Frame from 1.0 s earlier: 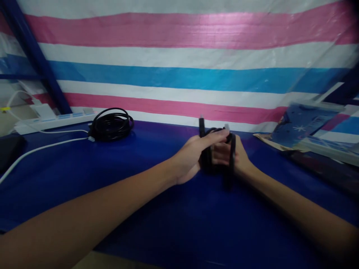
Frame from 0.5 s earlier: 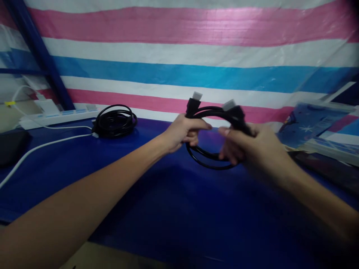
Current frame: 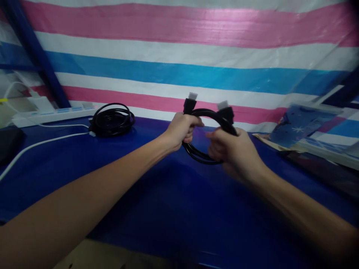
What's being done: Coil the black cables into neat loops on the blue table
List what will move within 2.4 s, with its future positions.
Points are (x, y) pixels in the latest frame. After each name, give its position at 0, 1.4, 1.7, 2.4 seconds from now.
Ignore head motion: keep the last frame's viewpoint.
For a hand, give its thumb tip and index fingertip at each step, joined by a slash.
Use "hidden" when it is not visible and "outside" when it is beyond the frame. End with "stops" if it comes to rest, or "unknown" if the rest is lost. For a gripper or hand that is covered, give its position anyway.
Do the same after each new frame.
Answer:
coiled black HDMI cable: (208, 135) (181, 123) (187, 126) (190, 125)
bundle of coiled black cables: (112, 121) (181, 130) (190, 133) (193, 133)
left hand: (210, 130)/(197, 130) (173, 127)/(168, 128) (181, 130)/(180, 128) (189, 128)/(176, 125)
right hand: (210, 134)/(229, 142) (184, 129)/(186, 126) (194, 133)/(193, 133) (195, 125)/(199, 124)

